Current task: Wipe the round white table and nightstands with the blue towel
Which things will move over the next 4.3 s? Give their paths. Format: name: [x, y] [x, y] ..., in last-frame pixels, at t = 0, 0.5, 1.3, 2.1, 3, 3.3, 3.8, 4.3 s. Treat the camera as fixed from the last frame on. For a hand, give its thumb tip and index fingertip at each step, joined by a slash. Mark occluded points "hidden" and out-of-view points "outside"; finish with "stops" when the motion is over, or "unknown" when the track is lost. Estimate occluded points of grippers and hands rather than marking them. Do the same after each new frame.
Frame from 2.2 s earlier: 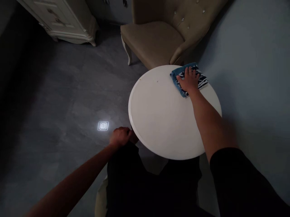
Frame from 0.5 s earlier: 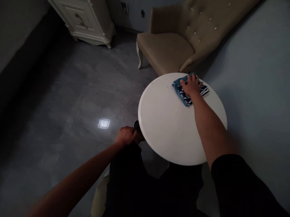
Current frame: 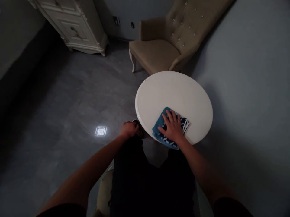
blue patterned towel: [170, 128] [168, 119] [171, 85] [161, 127] [162, 87] [157, 120] [152, 120] [157, 80]
right hand: [158, 126]/[162, 114] [156, 118]/[161, 106] [161, 77]/[167, 72] [148, 128]/[152, 114] [151, 83]/[157, 75] [145, 122]/[148, 107] [139, 124]/[140, 108] [145, 72]/[151, 67]

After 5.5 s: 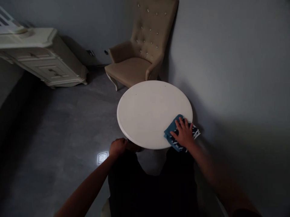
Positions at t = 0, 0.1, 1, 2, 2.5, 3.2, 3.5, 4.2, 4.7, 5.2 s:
blue patterned towel: [181, 133] [186, 125] [156, 87] [155, 143] [183, 111] [146, 91] [132, 113] [181, 116] [155, 91] [139, 120]
right hand: [170, 131]/[173, 120] [176, 121]/[180, 112] [146, 81]/[153, 78] [144, 151]/[140, 134] [172, 106]/[177, 100] [136, 86]/[142, 81] [121, 115]/[124, 104] [171, 112]/[175, 104] [145, 86]/[151, 82] [127, 121]/[129, 109]

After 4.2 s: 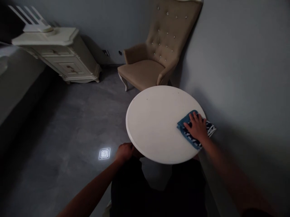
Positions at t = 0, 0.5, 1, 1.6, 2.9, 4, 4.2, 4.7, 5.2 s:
blue patterned towel: [196, 129] [168, 98] [149, 128] [187, 122] [189, 126] [151, 131] [175, 136] [186, 148] [137, 143]
left hand: [135, 144]/[133, 148] [133, 143]/[131, 146] [136, 145]/[134, 146] [136, 144]/[133, 148] [136, 144]/[134, 148] [137, 144]/[134, 146] [136, 144]/[133, 147] [133, 145]/[132, 148] [127, 147]/[127, 145]
right hand: [185, 123]/[189, 114] [158, 91]/[165, 87] [137, 128]/[140, 115] [177, 114]/[184, 108] [178, 120]/[184, 112] [139, 132]/[143, 119] [164, 135]/[167, 123] [174, 149]/[175, 134] [123, 151]/[125, 135]

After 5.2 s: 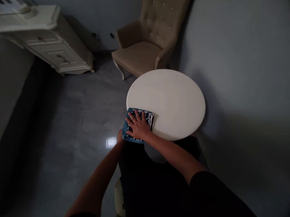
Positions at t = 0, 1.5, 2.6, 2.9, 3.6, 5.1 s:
blue patterned towel: [138, 125] [139, 119] [136, 114] [133, 112] [198, 105] [191, 98]
right hand: [126, 132]/[126, 118] [129, 123]/[128, 112] [126, 118]/[127, 106] [123, 115]/[124, 104] [189, 99]/[197, 93] [182, 92]/[189, 86]

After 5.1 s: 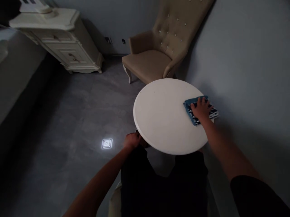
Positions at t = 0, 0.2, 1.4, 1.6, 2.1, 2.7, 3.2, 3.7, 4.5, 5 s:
blue patterned towel: [200, 110] [170, 105] [205, 105] [188, 97] [143, 95] [205, 101] [170, 87] [158, 85] [210, 116] [204, 146]
right hand: [191, 103]/[198, 98] [161, 103]/[165, 94] [197, 98]/[204, 94] [179, 91]/[185, 87] [133, 94]/[136, 87] [199, 92]/[204, 89] [160, 81]/[165, 77] [151, 81]/[153, 76] [205, 110]/[212, 103] [198, 145]/[204, 131]

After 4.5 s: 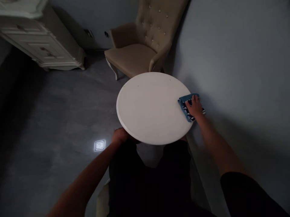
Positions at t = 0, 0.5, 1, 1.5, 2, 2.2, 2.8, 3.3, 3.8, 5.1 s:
blue patterned towel: [191, 107] [185, 135] [189, 101] [186, 95] [178, 134] [178, 126] [177, 84] [177, 112] [172, 124] [166, 134]
right hand: [186, 102]/[193, 95] [180, 134]/[185, 121] [183, 99]/[186, 91] [180, 91]/[185, 85] [171, 136]/[173, 123] [171, 127]/[173, 115] [170, 80]/[175, 75] [169, 112]/[171, 101] [165, 126]/[165, 113] [159, 138]/[160, 124]

